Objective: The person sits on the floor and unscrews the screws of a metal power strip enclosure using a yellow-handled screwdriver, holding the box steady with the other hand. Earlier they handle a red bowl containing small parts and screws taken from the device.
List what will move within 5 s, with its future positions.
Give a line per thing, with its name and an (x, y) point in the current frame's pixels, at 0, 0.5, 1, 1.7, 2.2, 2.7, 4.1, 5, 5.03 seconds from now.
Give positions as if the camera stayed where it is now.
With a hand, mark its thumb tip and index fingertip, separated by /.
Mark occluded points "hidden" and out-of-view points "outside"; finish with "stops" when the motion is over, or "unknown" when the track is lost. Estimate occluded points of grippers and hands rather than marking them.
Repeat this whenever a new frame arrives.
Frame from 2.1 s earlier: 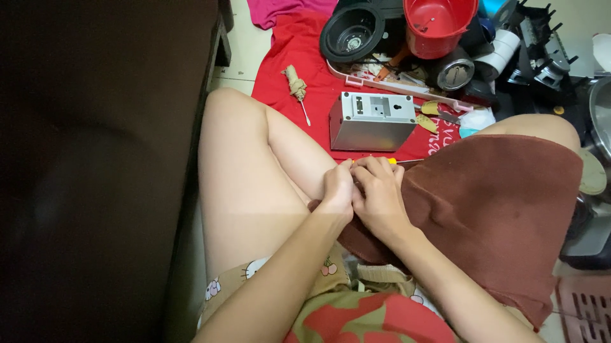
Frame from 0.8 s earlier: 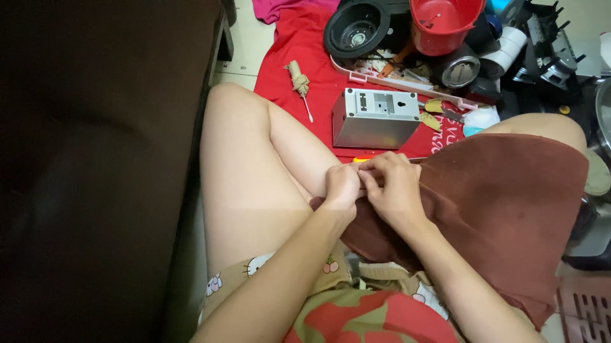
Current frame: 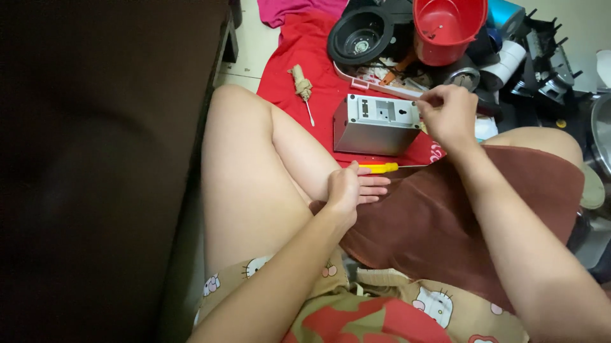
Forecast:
left hand: (350, 160)/(368, 171) (349, 161)/(369, 172) (350, 161)/(370, 173) (349, 163)/(371, 175) (351, 162)/(369, 173) (361, 165)/(357, 173) stops
right hand: (417, 107)/(421, 102) (419, 106)/(420, 101) (420, 105)/(419, 101) (419, 106)/(417, 104) (370, 157)/(366, 156) (364, 171)/(366, 172) (355, 160)/(355, 168) (354, 158)/(355, 160) (354, 159)/(355, 161)

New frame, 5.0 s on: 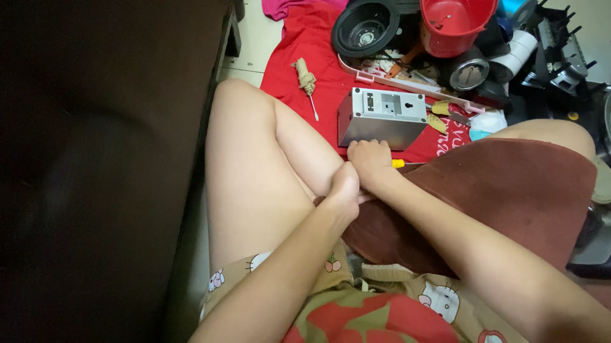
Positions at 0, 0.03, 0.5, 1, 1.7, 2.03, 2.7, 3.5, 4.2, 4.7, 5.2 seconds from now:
yellow-handled screwdriver: (397, 163) (397, 163) (397, 163) (378, 168) (326, 180) (318, 166) (416, 152) (519, 92) (493, 96) (462, 95) (470, 89)
silver box enclosure: (383, 117) (383, 117) (383, 117) (383, 117) (383, 117) (383, 117) (383, 117) (383, 117) (378, 129) stops
left hand: (358, 154)/(359, 165) (358, 154)/(359, 165) (357, 152)/(359, 165) (359, 151)/(368, 167) (365, 141)/(398, 154) (380, 142)/(411, 167) (359, 154)/(372, 161) (378, 157)/(381, 161) (389, 151)/(404, 105) stops
right hand: (359, 152)/(360, 155) (360, 153)/(360, 155) (359, 154)/(360, 161) (375, 156)/(376, 142) (301, 197)/(291, 173) (301, 179)/(299, 150) (383, 153)/(399, 156) (525, 66)/(535, 90) (481, 72)/(497, 95) (442, 86)/(459, 96) (454, 94)/(465, 70)

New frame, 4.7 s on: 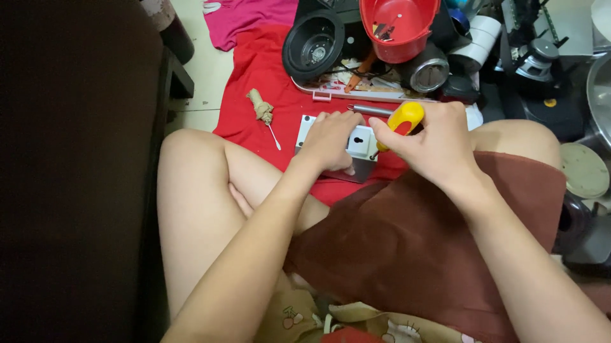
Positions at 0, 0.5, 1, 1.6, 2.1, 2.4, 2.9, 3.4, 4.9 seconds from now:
right hand: (374, 121)/(397, 126) (386, 131)/(394, 101) (398, 139)/(404, 109) (380, 130)/(423, 119) (392, 136)/(423, 116) (384, 138)/(420, 122) (396, 143)/(403, 119) (382, 131)/(421, 125) (391, 141)/(416, 116)

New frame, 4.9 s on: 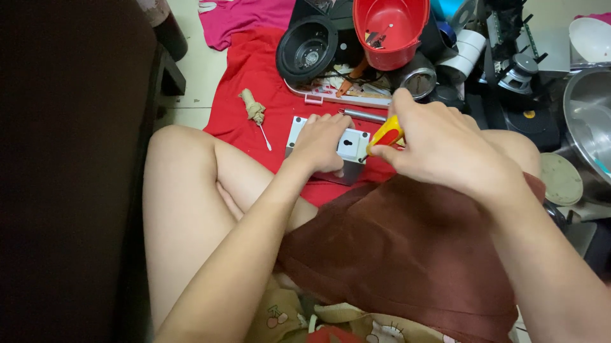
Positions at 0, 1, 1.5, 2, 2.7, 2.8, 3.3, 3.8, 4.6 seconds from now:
right hand: (381, 144)/(406, 120) (379, 136)/(410, 130) (394, 141)/(400, 124) (391, 147)/(392, 114) (382, 144)/(401, 112) (387, 139)/(397, 114) (377, 138)/(413, 120) (386, 146)/(395, 114) (382, 138)/(398, 118)

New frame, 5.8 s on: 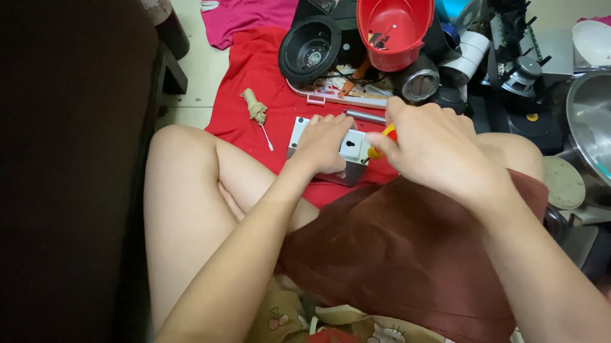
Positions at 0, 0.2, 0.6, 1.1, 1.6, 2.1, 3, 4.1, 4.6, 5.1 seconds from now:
right hand: (377, 141)/(402, 124) (382, 146)/(397, 124) (379, 138)/(405, 121) (385, 141)/(403, 121) (383, 140)/(405, 123) (378, 142)/(405, 127) (382, 129)/(406, 118) (382, 149)/(395, 116) (390, 145)/(398, 121) (378, 135)/(395, 121)

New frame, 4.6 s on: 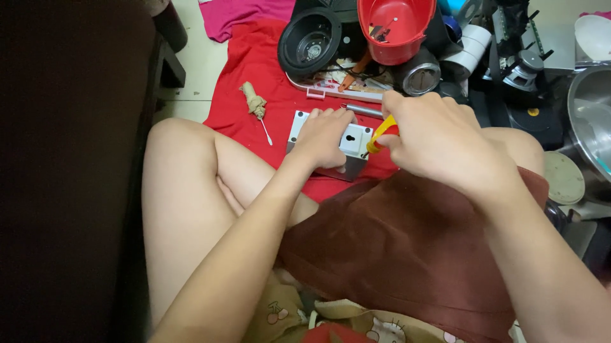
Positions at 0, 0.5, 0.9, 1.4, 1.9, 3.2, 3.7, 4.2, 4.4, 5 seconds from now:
yellow-handled screwdriver: (382, 132) (380, 134) (377, 131) (380, 135) (385, 130) (393, 99) (394, 98) (388, 97) (385, 101) (391, 97)
right hand: (391, 141)/(400, 116) (379, 131)/(397, 116) (380, 130)/(399, 114) (379, 128)/(409, 122) (380, 135)/(395, 119) (389, 102)/(403, 90) (400, 108)/(395, 93) (387, 100)/(388, 86) (388, 107)/(392, 89) (391, 85)/(413, 84)

